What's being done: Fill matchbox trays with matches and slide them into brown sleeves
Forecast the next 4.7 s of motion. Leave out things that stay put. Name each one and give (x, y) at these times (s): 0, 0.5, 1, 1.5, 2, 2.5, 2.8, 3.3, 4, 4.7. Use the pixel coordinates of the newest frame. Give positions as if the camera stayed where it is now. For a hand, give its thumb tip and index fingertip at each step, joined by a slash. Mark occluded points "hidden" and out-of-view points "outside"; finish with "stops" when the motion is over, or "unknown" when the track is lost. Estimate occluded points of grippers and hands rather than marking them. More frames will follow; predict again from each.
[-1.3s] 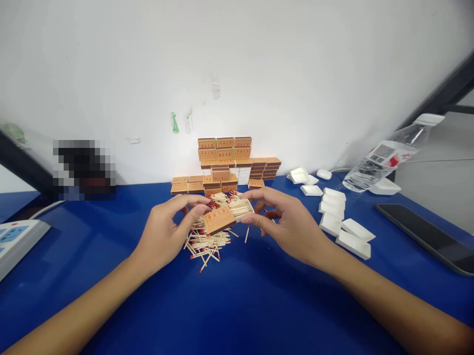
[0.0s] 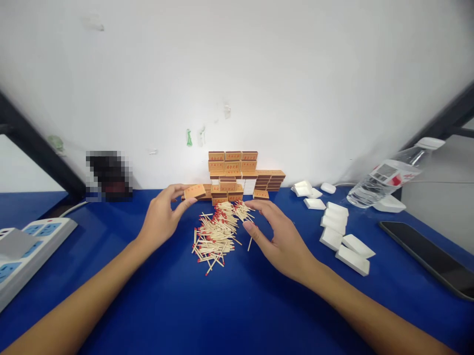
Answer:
brown matchbox sleeve: (194, 191) (201, 183) (203, 184) stops
white matchbox tray: (303, 189) (303, 189) (303, 189) (303, 189) (303, 189) (305, 190) (305, 191) (252, 271) (247, 271) (239, 253)
small bunch of matches: hidden hidden hidden hidden hidden hidden hidden hidden (232, 217) (248, 216)
left hand: (195, 199)/(189, 189) (199, 188)/(197, 182) (201, 188)/(199, 183) (200, 210)/(201, 210) (204, 216)/(205, 214) (206, 220)/(207, 219) (207, 220)/(209, 220) (251, 290)/(244, 261) (246, 285)/(234, 271) (237, 265)/(232, 251)
right hand: (248, 224)/(244, 206) (260, 212)/(256, 207) (268, 204)/(264, 206) (274, 204)/(273, 208) (263, 199)/(268, 193) (296, 190)/(302, 188) (296, 193)/(312, 193) (241, 285)/(249, 247) (229, 225)/(236, 223) (249, 223)/(255, 225)

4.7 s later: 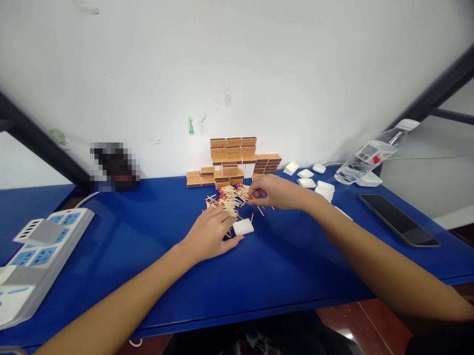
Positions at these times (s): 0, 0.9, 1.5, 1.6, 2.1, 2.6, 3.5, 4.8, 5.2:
small bunch of matches: (249, 196) (246, 227) stops
right hand: (250, 202)/(255, 203) (261, 227)/(249, 214) (264, 225)/(246, 211) (262, 225)/(248, 218) (261, 223)/(259, 225) (263, 221)/(264, 226) (249, 220)/(248, 223) (251, 223)/(264, 234) (252, 224)/(263, 230)

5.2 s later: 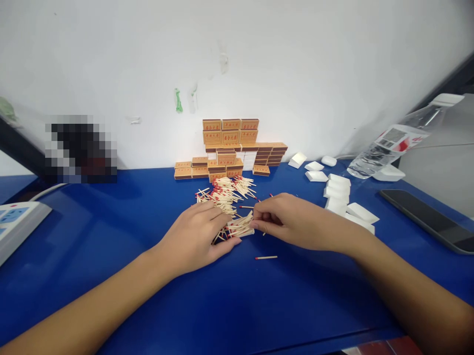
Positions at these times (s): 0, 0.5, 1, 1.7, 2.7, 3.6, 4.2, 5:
right hand: (252, 223)/(267, 232) (255, 228)/(261, 234) (266, 240)/(273, 245) (252, 224)/(252, 222) (252, 218)/(256, 223) (249, 225)/(250, 229) (252, 230)/(252, 234) (244, 216)/(240, 224)

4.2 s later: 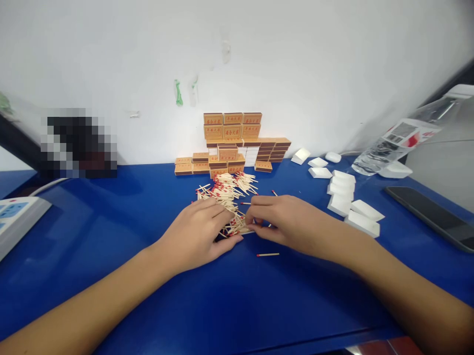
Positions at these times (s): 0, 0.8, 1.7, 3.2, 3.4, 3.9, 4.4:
right hand: (254, 226)/(254, 231) (246, 212)/(242, 220) (250, 218)/(249, 223) (249, 210)/(251, 214) (252, 206)/(257, 212) (242, 229)/(239, 232) (243, 246)/(233, 246)

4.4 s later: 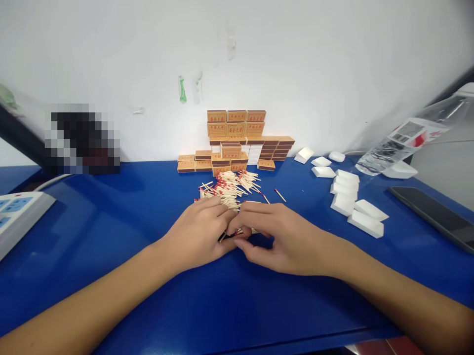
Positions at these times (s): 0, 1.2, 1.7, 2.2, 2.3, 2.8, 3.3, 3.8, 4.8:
white matchbox tray: (245, 230) (245, 224) (246, 223) (245, 220) (246, 221) (246, 221) (249, 223) (247, 222) (247, 215)
small bunch of matches: hidden (244, 225) (246, 224) (245, 222) (245, 222) (246, 222) (248, 225) (247, 223) (247, 216)
left hand: (242, 235)/(233, 231) (245, 235)/(234, 225) (245, 234)/(236, 220) (243, 230)/(234, 217) (243, 230)/(235, 217) (243, 231)/(235, 217) stops
right hand: (246, 243)/(236, 243) (246, 216)/(244, 220) (256, 214)/(254, 216) (270, 241)/(276, 247) (274, 243)/(279, 248) (277, 255)/(285, 258) (271, 214)/(269, 217) (269, 211)/(274, 215) (246, 203)/(253, 207)

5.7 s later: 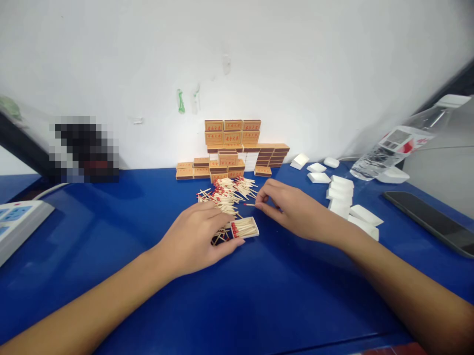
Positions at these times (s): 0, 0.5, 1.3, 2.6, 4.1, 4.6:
white matchbox tray: (245, 228) (249, 233) (242, 223) (248, 232) (228, 198) (239, 214)
small bunch of matches: (244, 229) (248, 233) (242, 223) (247, 233) (228, 198) (238, 215)
left hand: (243, 237)/(237, 222) (244, 242)/(239, 225) (239, 233)/(233, 218) (245, 243)/(239, 228) (226, 207)/(216, 199) (236, 224)/(227, 211)
right hand: (260, 204)/(261, 208) (265, 198)/(270, 202) (254, 211)/(255, 217) (259, 192)/(251, 196) (239, 243)/(243, 246) (252, 202)/(238, 193)

